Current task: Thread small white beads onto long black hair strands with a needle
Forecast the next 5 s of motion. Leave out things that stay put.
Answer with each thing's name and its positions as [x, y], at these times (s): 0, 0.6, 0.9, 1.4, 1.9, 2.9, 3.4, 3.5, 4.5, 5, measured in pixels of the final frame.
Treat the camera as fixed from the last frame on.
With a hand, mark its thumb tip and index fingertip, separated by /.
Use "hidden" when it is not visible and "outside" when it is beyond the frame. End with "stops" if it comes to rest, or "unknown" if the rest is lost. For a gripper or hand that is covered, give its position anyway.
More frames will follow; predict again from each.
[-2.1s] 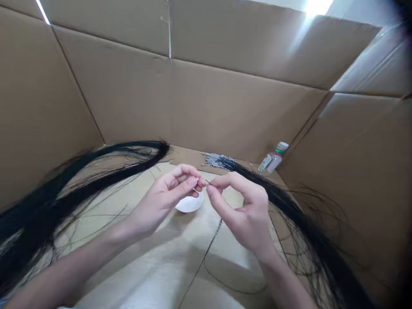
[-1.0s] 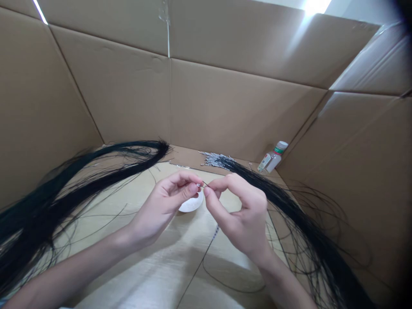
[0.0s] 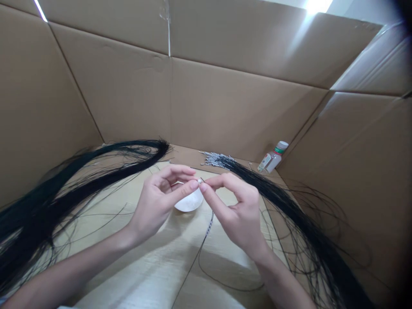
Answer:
beaded black strand: [210, 226] [200, 230] [198, 231] [198, 231] [200, 231] [198, 231] [197, 231] [195, 231] [191, 220] [206, 214]
left hand: [198, 184]/[194, 174] [199, 186]/[188, 172] [200, 186]/[188, 172] [200, 186]/[188, 173] [200, 187]/[188, 174] [200, 186]/[187, 174] [200, 187]/[192, 172] [198, 186]/[192, 171] [190, 169]/[167, 161] unknown
right hand: [204, 185]/[203, 193] [209, 191]/[216, 207] [209, 192]/[216, 207] [209, 192]/[217, 207] [209, 192]/[219, 207] [209, 191]/[218, 205] [202, 190]/[208, 203] [200, 191]/[206, 205] [192, 185]/[191, 187] [205, 177]/[203, 171]

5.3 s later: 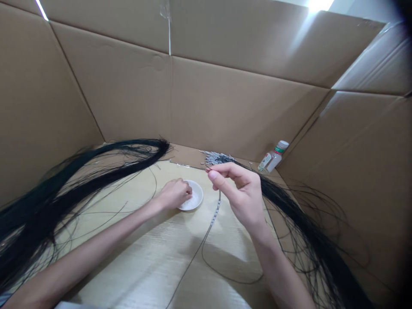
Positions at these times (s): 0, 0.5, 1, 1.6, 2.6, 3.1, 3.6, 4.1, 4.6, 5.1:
beaded black strand: [216, 213] [224, 228] [216, 235] [213, 240] [208, 240] [208, 232] [202, 234] [200, 234] [199, 234] [201, 237]
small white bead: hidden [203, 182] [200, 185] [198, 187] [198, 185] [198, 186] [196, 186] [199, 191] stops
left hand: [198, 195]/[192, 195] [203, 184]/[205, 186] [203, 190]/[205, 192] [202, 189]/[210, 190] [203, 188]/[209, 187] [202, 189]/[194, 188] [201, 188]/[193, 189] [203, 191]/[195, 191] [203, 191]/[196, 191] [205, 196]/[197, 193]
right hand: [211, 173]/[208, 175] [219, 184]/[221, 193] [212, 190]/[213, 200] [212, 193]/[208, 201] [207, 192]/[203, 201] [205, 186]/[203, 199] [214, 192]/[220, 210] [211, 197]/[219, 213] [211, 198]/[218, 213] [208, 200]/[217, 213]

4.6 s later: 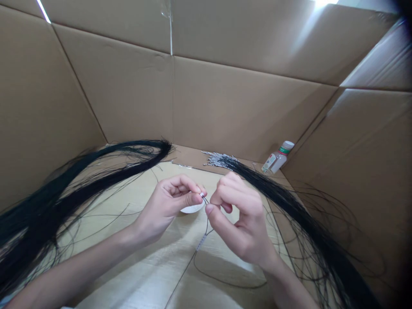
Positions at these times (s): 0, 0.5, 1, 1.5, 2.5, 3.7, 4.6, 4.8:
beaded black strand: [202, 243] [204, 246] [198, 233] [190, 222] [208, 213] [230, 238] [225, 214] [227, 220]
left hand: [206, 196]/[199, 195] [208, 202]/[200, 198] [203, 186]/[197, 167] [195, 182]/[185, 177] [211, 146]/[173, 128] [207, 231]/[216, 239] [217, 237]/[223, 186] [204, 220]/[214, 209]
right hand: [214, 204]/[222, 221] [211, 205]/[220, 220] [199, 189]/[201, 199] [197, 183]/[197, 190] [206, 193]/[208, 200] [244, 255]/[257, 295] [249, 225]/[244, 246] [253, 227]/[246, 249]

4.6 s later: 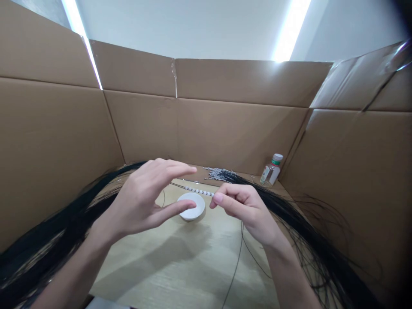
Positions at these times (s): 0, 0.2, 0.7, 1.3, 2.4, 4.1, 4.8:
beaded black strand: [200, 191] [201, 195] [201, 196] [206, 199] [194, 183] [229, 191] [227, 206]
left hand: [195, 205]/[196, 173] [189, 197]/[192, 186] [191, 197]/[196, 190] [196, 196]/[203, 198] [172, 181]/[169, 182] [201, 192]/[200, 194] [198, 194]/[198, 192]
right hand: [211, 195]/[212, 211] [213, 196]/[213, 212] [213, 198]/[213, 215] [212, 200]/[209, 216] [219, 190]/[212, 202] [211, 186]/[211, 192] [211, 196]/[208, 202]

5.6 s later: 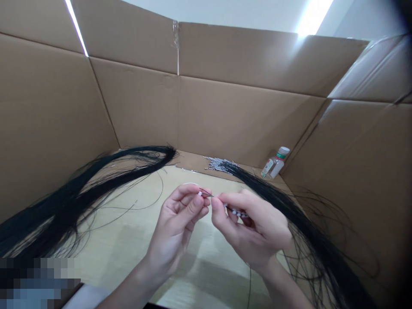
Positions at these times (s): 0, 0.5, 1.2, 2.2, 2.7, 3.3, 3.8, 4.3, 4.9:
beaded black strand: [238, 214] [238, 214] [237, 213] [235, 208] [231, 204] [234, 207] [234, 206] stops
left hand: [204, 196]/[198, 191] [205, 195]/[200, 190] [203, 195]/[191, 179] [200, 197]/[191, 183] [199, 195]/[185, 183] [203, 199]/[195, 180] [201, 200]/[189, 173] [200, 197]/[202, 199] [199, 196]/[198, 190]
right hand: [216, 198]/[215, 208] [217, 198]/[215, 210] [215, 199]/[214, 208] [213, 201]/[214, 208] [208, 198]/[203, 199] [211, 203]/[209, 207] [211, 205]/[211, 211] [208, 201]/[205, 203] [208, 199]/[204, 200]

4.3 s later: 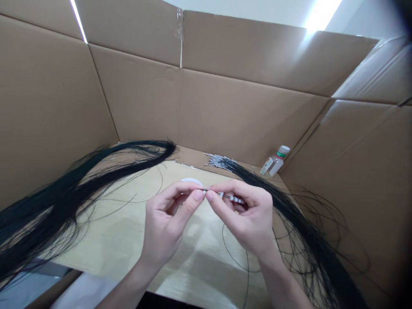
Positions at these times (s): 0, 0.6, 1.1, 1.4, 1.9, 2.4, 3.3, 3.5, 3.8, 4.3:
left hand: [202, 191]/[204, 194] [201, 190]/[200, 185] [204, 195]/[202, 190] [204, 194]/[202, 191] [203, 192]/[193, 179] [205, 195]/[196, 181] [204, 194]/[191, 179] [203, 195]/[192, 180] [203, 194]/[191, 179] [200, 193]/[186, 178]
right hand: [210, 196]/[207, 197] [210, 194]/[206, 195] [212, 197]/[212, 200] [212, 199]/[212, 204] [211, 199]/[212, 202] [213, 199]/[216, 204] [215, 196]/[210, 201] [214, 197]/[212, 202] [211, 197]/[208, 204] [206, 190]/[203, 197]

